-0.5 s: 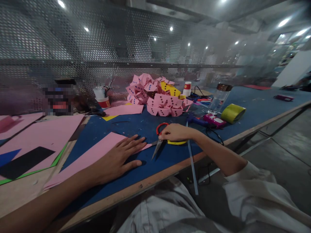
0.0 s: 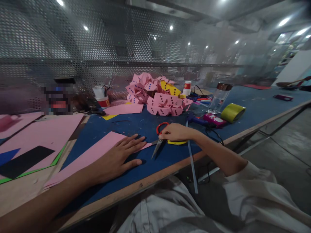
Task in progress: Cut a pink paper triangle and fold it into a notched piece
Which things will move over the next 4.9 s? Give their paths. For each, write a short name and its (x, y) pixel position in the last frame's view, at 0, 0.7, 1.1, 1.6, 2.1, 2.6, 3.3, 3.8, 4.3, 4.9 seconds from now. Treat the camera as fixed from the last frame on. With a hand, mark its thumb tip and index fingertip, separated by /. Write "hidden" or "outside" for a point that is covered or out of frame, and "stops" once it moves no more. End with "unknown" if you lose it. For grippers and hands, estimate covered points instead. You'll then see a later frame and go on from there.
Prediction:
red and yellow handled scissors: (162, 138) (163, 139) (162, 139) (159, 140) (158, 140) (157, 140) (156, 141) (156, 141) (156, 140) (153, 141)
pink paper triangle: (101, 150) (102, 150) (102, 150) (102, 150) (102, 149) (102, 150) (103, 149) (104, 148) (103, 148) (104, 144)
right hand: (159, 137)/(167, 142) (159, 138)/(165, 142) (159, 138)/(167, 143) (157, 139)/(165, 143) (155, 139)/(164, 143) (155, 139)/(164, 143) (153, 140)/(163, 143) (153, 140)/(163, 143) (153, 140)/(163, 143) (150, 141)/(158, 145)

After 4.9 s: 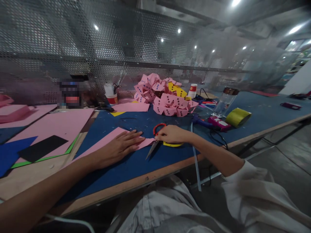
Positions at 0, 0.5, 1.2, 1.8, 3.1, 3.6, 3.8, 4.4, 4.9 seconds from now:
red and yellow handled scissors: (158, 138) (160, 140) (164, 129) (130, 118) (104, 106) (89, 114) (83, 117) (61, 129) (61, 129)
pink paper triangle: (111, 138) (111, 139) (114, 136) (124, 145) (124, 145) (124, 145) (124, 145) (117, 146) (116, 147)
left hand: (137, 147)/(146, 140) (137, 147)/(146, 140) (137, 141)/(144, 134) (128, 126)/(134, 127) (86, 102)/(94, 108) (78, 113)/(86, 110) (79, 113)/(87, 110) (96, 120)/(101, 119) (111, 130)/(113, 130)
right hand: (155, 138)/(163, 143) (156, 139)/(164, 143) (160, 126)/(169, 134) (124, 122)/(127, 125) (104, 112)/(109, 108) unknown

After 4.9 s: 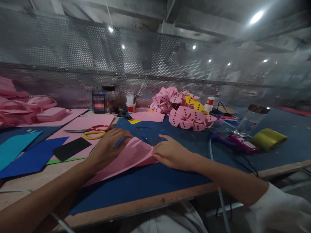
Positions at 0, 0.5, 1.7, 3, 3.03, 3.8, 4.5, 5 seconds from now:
pink paper triangle: (130, 155) (141, 132) (168, 113) (142, 136) (142, 136) (149, 136) (159, 131) (160, 125)
pink paper triangle: hidden (132, 155) (132, 155) (132, 155) (132, 155) (132, 155) (139, 146) (142, 150)
left hand: (131, 138)/(132, 138) (120, 129)/(123, 129) (143, 162)/(151, 157) (133, 138)/(132, 139) (133, 138)/(132, 138) (133, 139)/(132, 142) (138, 159)/(140, 154) (139, 163)/(145, 158)
right hand: (155, 156)/(153, 157) (172, 124)/(169, 127) (184, 110)/(184, 118) (165, 131)/(165, 134) (165, 131)/(165, 134) (169, 126)/(169, 131) (172, 125)/(171, 127) (174, 122)/(173, 124)

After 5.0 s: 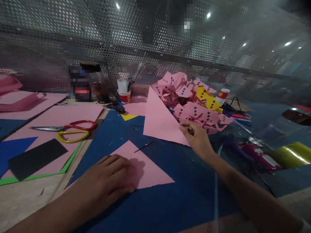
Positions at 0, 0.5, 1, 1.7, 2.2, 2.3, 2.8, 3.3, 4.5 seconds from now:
pink paper triangle: (161, 120) (161, 114) (169, 103) (160, 121) (147, 138) (145, 143) (145, 155) (153, 153) (151, 155)
pink paper triangle: (135, 168) (136, 171) (133, 125) stops
left hand: (132, 183)/(140, 174) (126, 180)/(136, 174) (115, 129)/(119, 121) (155, 146)/(154, 140) (142, 152)/(135, 161) (140, 158)/(132, 164) (129, 146)/(129, 137) (141, 170)/(144, 170) (144, 169)/(139, 172)
right hand: (180, 126)/(179, 126) (185, 122)/(183, 122) (194, 116)/(190, 115) (175, 134)/(173, 130) (175, 143)/(168, 132) (173, 145)/(165, 139) (167, 160)/(164, 161) (160, 171)/(160, 169) (159, 168)/(160, 170)

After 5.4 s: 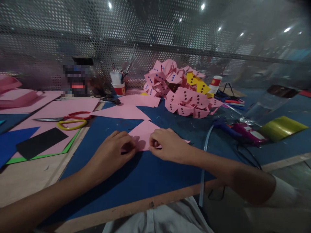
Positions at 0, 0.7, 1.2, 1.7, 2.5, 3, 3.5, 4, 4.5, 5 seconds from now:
left hand: (136, 148)/(133, 151) (139, 148)/(133, 153) (143, 146)/(140, 151) (143, 146)/(140, 151) (143, 147)/(140, 151) (144, 147)/(141, 150) stops
right hand: (152, 146)/(153, 147) (151, 147)/(152, 148) (151, 148)/(153, 148) (153, 148)/(154, 148) (157, 147)/(158, 148) (163, 147)/(164, 149) (163, 147)/(164, 149) (162, 148)/(164, 148) (164, 150)/(164, 148) (166, 147)/(166, 148)

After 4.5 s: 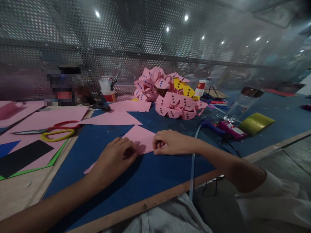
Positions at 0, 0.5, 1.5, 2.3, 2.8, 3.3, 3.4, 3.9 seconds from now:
right hand: (156, 152)/(156, 151) (158, 149)/(158, 150) (161, 148)/(161, 149) (168, 146)/(167, 147) (171, 145)/(169, 146) (172, 144)/(172, 146) stops

